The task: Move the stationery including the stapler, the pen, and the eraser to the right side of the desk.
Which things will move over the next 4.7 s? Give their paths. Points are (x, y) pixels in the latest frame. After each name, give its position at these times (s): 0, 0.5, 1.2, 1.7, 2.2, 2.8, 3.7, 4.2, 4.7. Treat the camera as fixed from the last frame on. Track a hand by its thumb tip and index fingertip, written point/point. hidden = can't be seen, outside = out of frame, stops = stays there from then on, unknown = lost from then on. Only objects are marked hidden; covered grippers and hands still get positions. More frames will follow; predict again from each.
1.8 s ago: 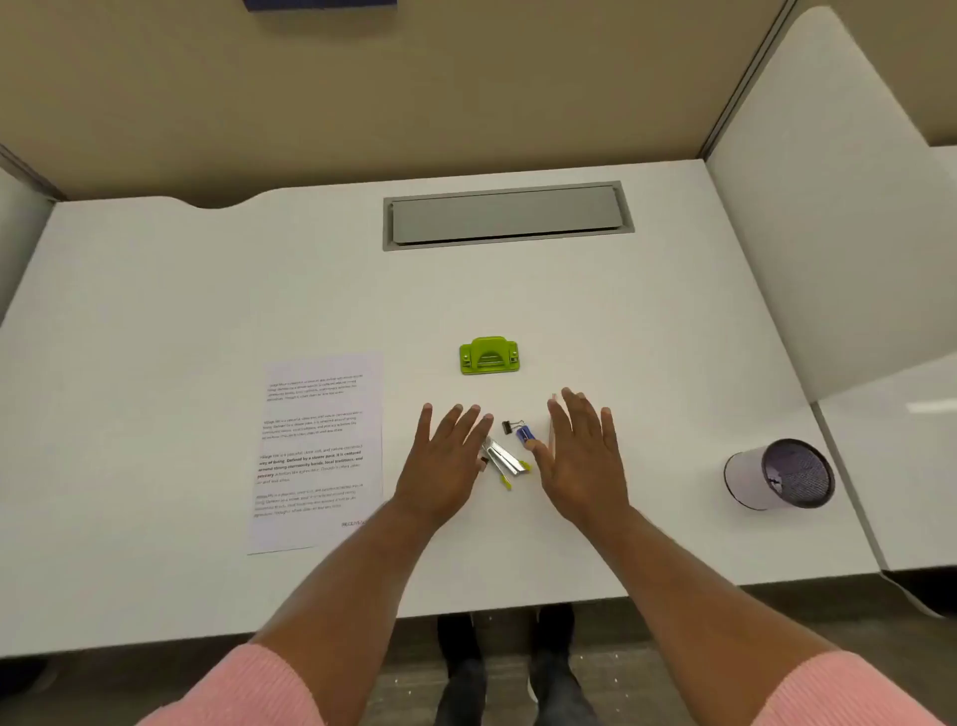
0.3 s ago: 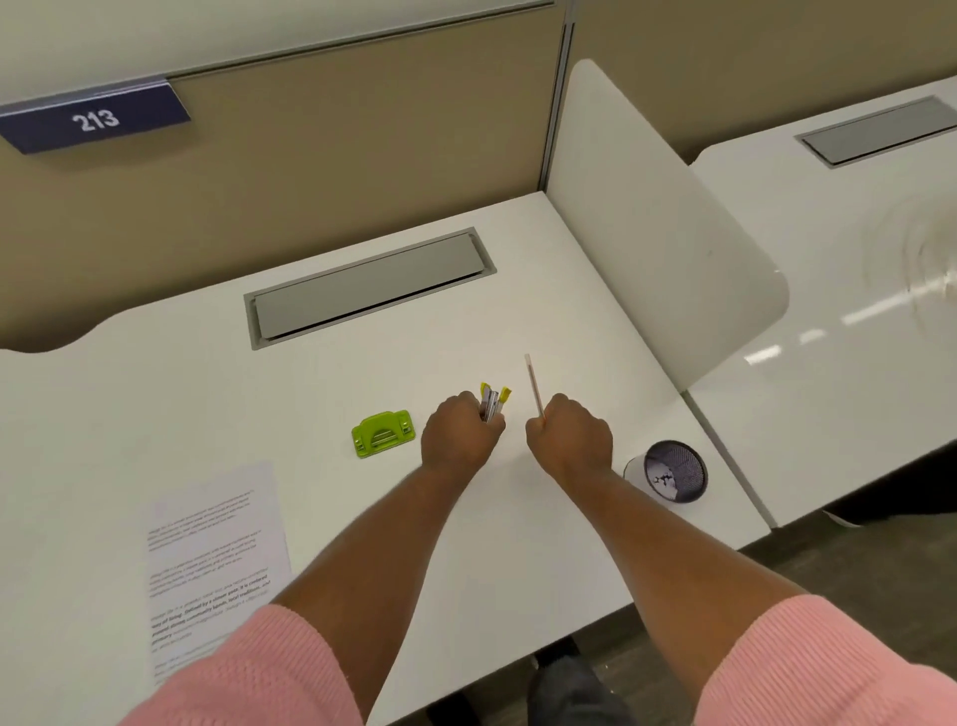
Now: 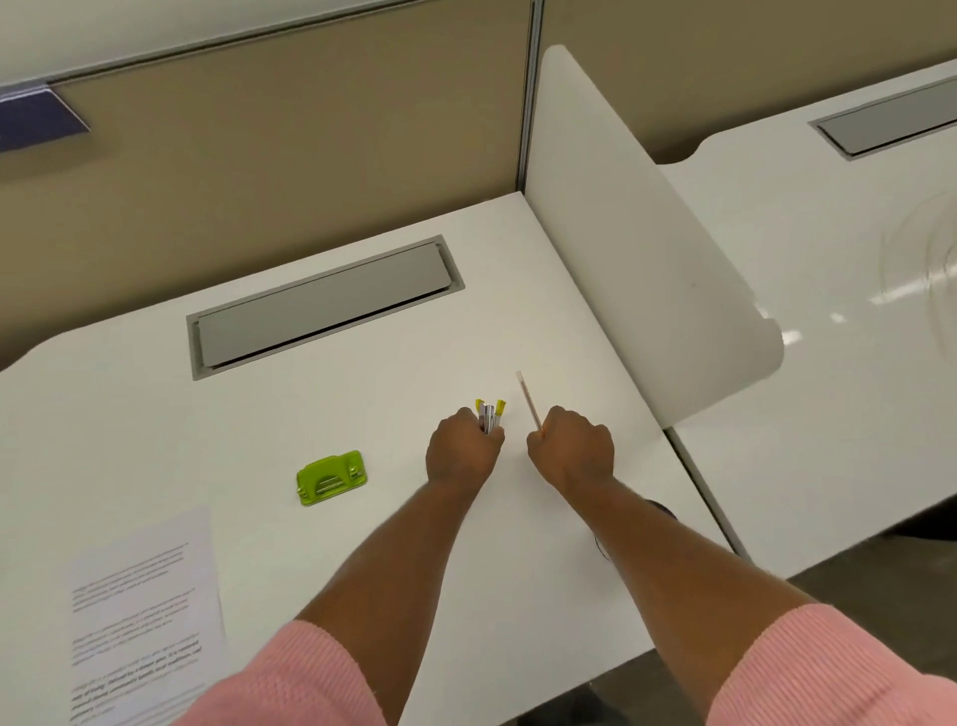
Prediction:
silver and yellow-green stapler: (489, 418) (528, 391) stops
orange pen: (532, 409) (546, 389) (566, 384) stops
small blue eraser or sharpener: (385, 557) (385, 557) (385, 557) (385, 557) (385, 557) (386, 561) (489, 473) (546, 410) (550, 392)
black binder clip: (314, 632) (314, 632) (314, 632) (314, 632) (314, 632) (367, 574) (443, 492) (507, 422) (518, 407)
left hand: (494, 428)/(478, 440) (537, 397)/(515, 401) (491, 455)/(441, 410) (366, 579)/(320, 512) (337, 625)/(303, 580) (323, 626)/(324, 627) (443, 496)/(442, 490) (500, 432)/(499, 428) (514, 411)/(513, 406)
right hand: (547, 433)/(553, 439) (563, 406)/(571, 410) (497, 456)/(535, 401) (371, 576)/(419, 495) (351, 602)/(384, 535) (393, 576)/(389, 564) (508, 499)/(500, 461) (562, 431)/(553, 410) (565, 409)/(557, 395)

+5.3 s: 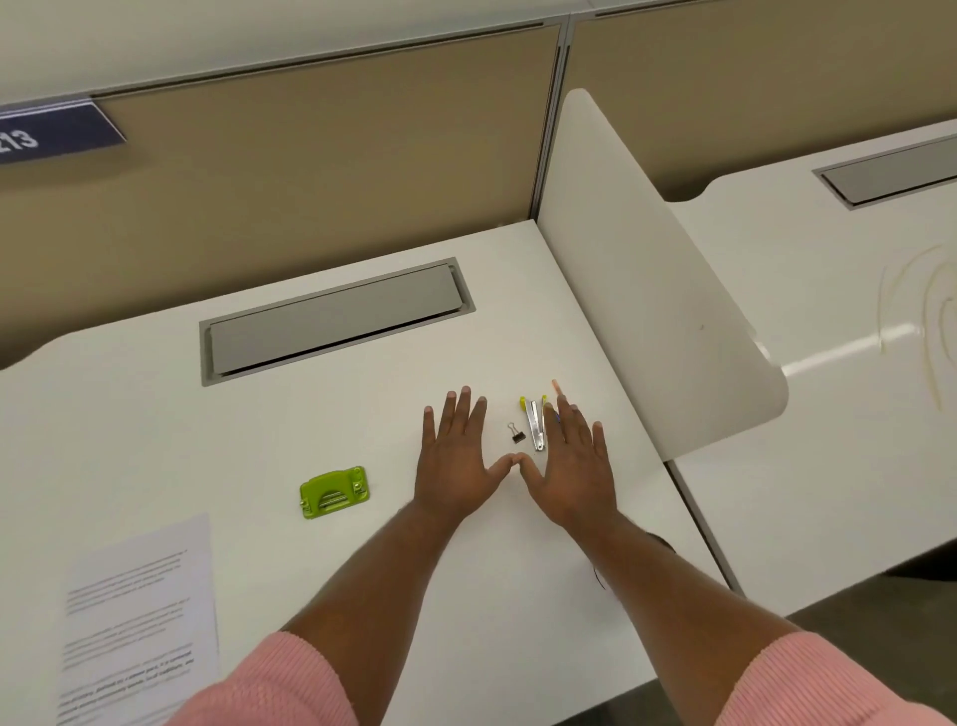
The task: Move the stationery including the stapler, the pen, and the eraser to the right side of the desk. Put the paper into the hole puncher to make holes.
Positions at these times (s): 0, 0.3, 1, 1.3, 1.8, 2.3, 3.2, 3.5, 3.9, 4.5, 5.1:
black binder clip: (361, 574) (361, 574) (361, 574) (361, 574) (368, 582) (442, 526) (551, 445) stops
left hand: (516, 451)/(476, 401) (469, 500)/(424, 440) (351, 619)/(300, 561) (334, 623)/(297, 570) (341, 608)/(316, 556) (416, 545)/(411, 499) (519, 513)/(492, 464) (520, 511)/(493, 461) (485, 504)/(456, 455) (364, 603)/(320, 540) (204, 695)/(142, 642)
right hand: (520, 454)/(551, 406) (475, 501)/(511, 442) (359, 613)/(397, 539) (367, 605)/(362, 561) (379, 597)/(369, 581) (460, 541)/(451, 523) (558, 449)/(561, 434) (547, 455)/(556, 435) (507, 480)/(535, 447) (375, 595)/(423, 517) (215, 681)/(258, 582)

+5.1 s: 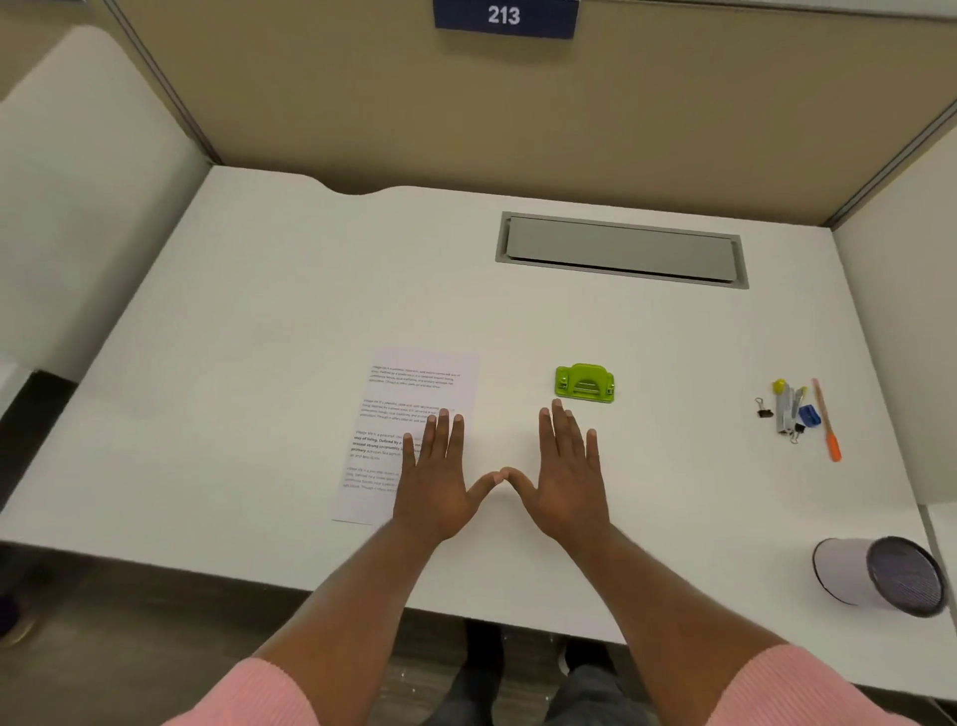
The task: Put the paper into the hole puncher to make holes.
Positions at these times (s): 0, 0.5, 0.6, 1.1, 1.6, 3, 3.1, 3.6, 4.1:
printed white paper sheets: (404, 434) (404, 434) (404, 434) (408, 434) (427, 457) (557, 489) stops
left hand: (499, 470)/(453, 415) (397, 467)/(353, 430) (385, 469)/(339, 434) (363, 446)/(338, 439) (369, 452)/(369, 446) (477, 427)/(482, 431) (474, 430)/(480, 431) (469, 436)/(488, 426) (471, 427)/(492, 418)
right hand: (506, 465)/(549, 412) (433, 476)/(453, 420) (430, 484)/(444, 426) (425, 487)/(437, 431) (459, 456)/(473, 422) (653, 468)/(658, 430) (656, 468)/(663, 431) (659, 463)/(663, 434) (650, 463)/(663, 424)

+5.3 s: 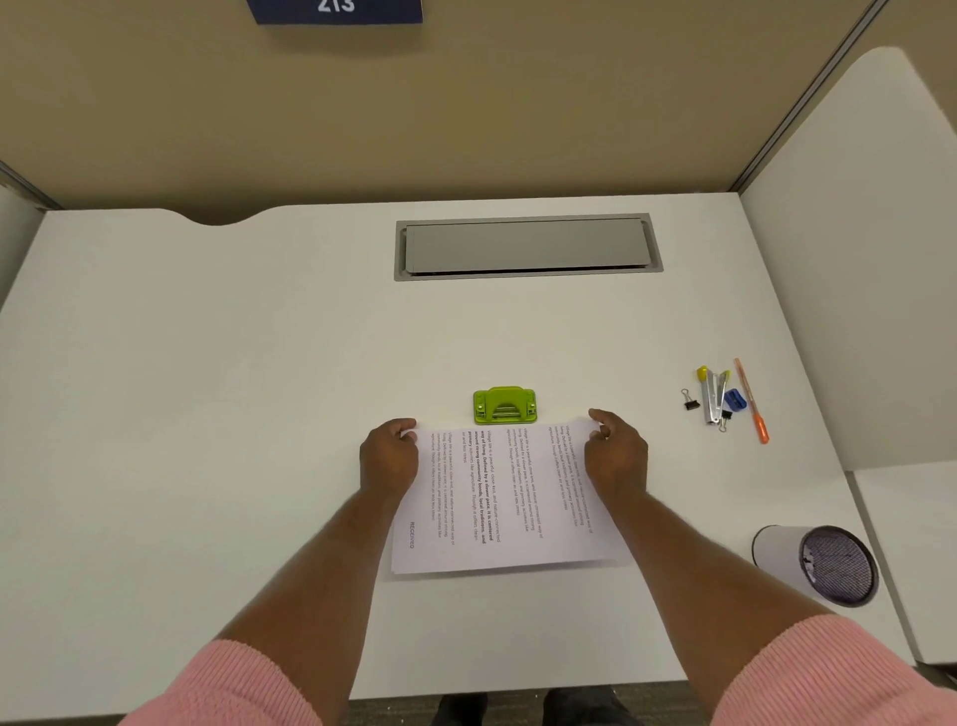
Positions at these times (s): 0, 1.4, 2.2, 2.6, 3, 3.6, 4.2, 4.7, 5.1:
printed white paper sheets: (505, 493) (509, 475) (508, 465) (506, 466) (506, 465) (507, 464) (508, 466) (506, 467) (514, 464)
green hole punch: (504, 404) (504, 404) (504, 404) (504, 404) (487, 404) (485, 408) (486, 410) (489, 403) (504, 403)
left hand: (405, 438)/(411, 425) (412, 419)/(415, 411) (414, 410)/(416, 400) (444, 420)/(434, 391) (469, 435)/(447, 396) (472, 439)/(447, 399) (472, 439)/(448, 399) (472, 437)/(447, 401) (486, 425)/(465, 402)
right hand: (605, 438)/(595, 415) (602, 420)/(596, 398) (600, 410)/(598, 389) (554, 397)/(559, 375) (493, 363)/(504, 340) (475, 348)/(493, 322) (477, 350)/(493, 321) (503, 349)/(513, 327) (549, 419)/(554, 394)

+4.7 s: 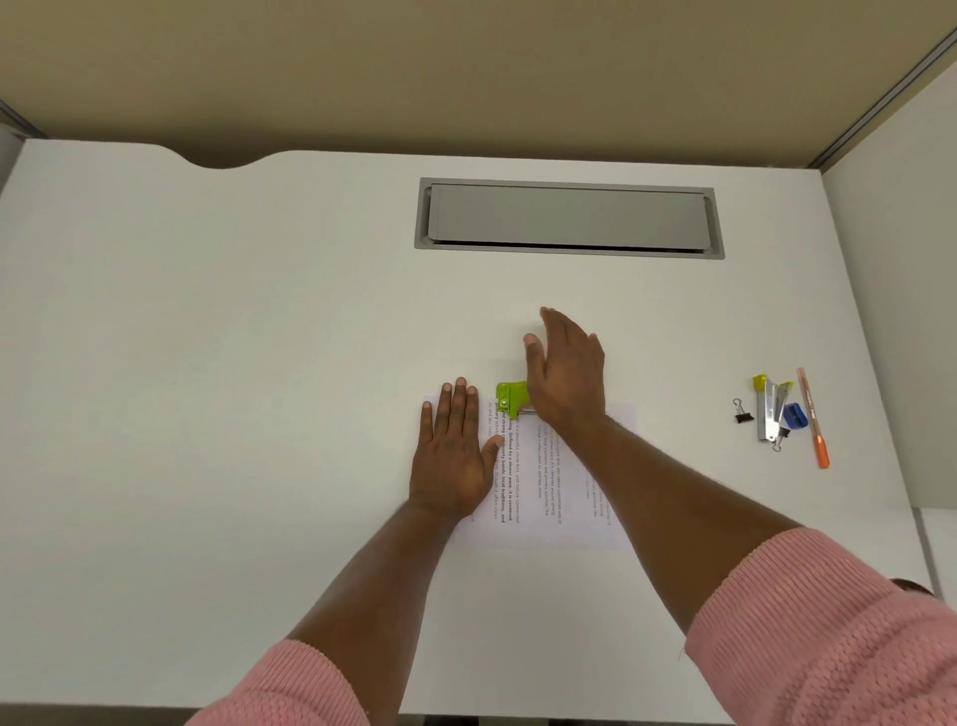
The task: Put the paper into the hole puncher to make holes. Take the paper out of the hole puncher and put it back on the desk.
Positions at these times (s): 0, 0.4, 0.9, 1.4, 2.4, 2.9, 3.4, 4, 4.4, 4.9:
printed white paper sheets: (529, 473) (538, 469) (533, 488) (536, 527) (522, 493) (527, 520) (548, 528) (541, 545) (545, 529) (544, 488)
left hand: (493, 436)/(466, 392) (509, 424)/(487, 394) (508, 436)/(487, 419) (497, 463)/(503, 464) (429, 483)/(438, 481) (434, 508)/(450, 489) (447, 520)/(466, 508) (447, 531)/(457, 507) (448, 518)/(460, 494) (453, 500)/(473, 469)
right hand: (537, 340)/(549, 314) (582, 423)/(589, 393) (571, 447)/(579, 416) (576, 474)/(589, 435) (610, 505)/(616, 497) (638, 531)/(629, 518) (651, 540)/(640, 536) (653, 547)/(650, 545) (641, 546)/(646, 527) (631, 528)/(610, 500)

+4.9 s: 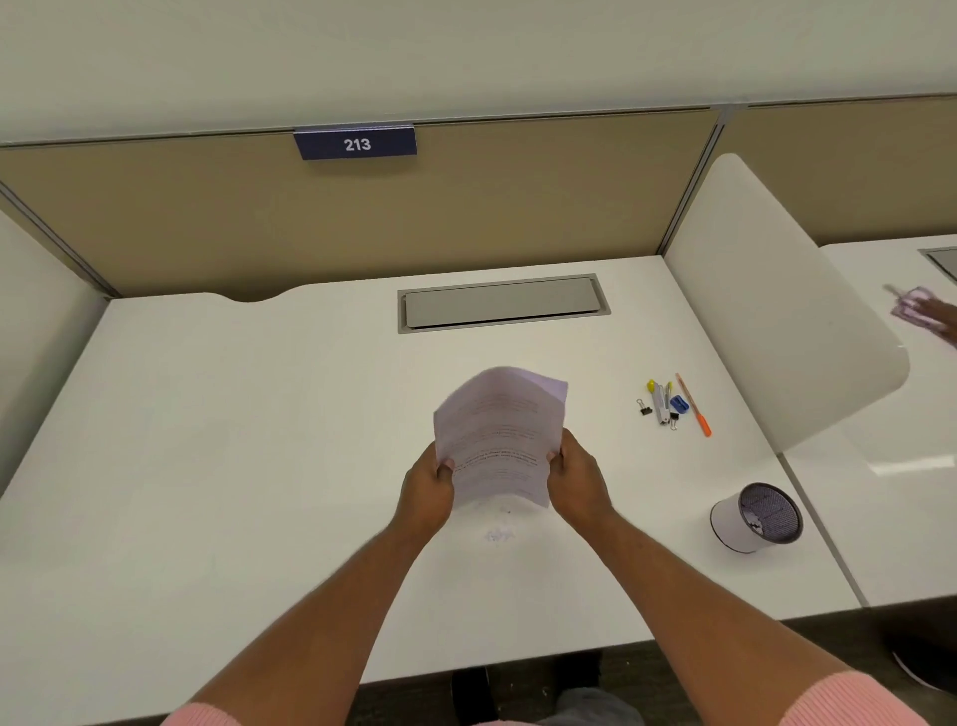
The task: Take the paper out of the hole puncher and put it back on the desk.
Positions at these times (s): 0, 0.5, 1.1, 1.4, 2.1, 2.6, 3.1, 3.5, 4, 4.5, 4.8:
printed white paper sheets: (499, 439) (480, 428) (478, 423) (424, 410) (313, 459) (309, 479) (319, 485) stops
left hand: (444, 459)/(454, 442) (419, 452)/(433, 430) (418, 450)/(426, 436) (363, 438)/(367, 428) (260, 493)/(250, 466) (254, 514)/(247, 488) (261, 520)/(260, 502) (258, 520)/(261, 501) (255, 519)/(258, 500) (376, 503)/(375, 474) (451, 518)/(452, 483)
right hand: (558, 455)/(543, 442) (547, 440)/(537, 436) (537, 440)/(527, 439) (480, 408)/(467, 398) (364, 440)/(361, 427) (365, 474)/(364, 472) (373, 479)/(372, 452) (381, 476)/(374, 456) (381, 481)/(375, 459) (460, 489)/(444, 471) (500, 511)/(475, 485)

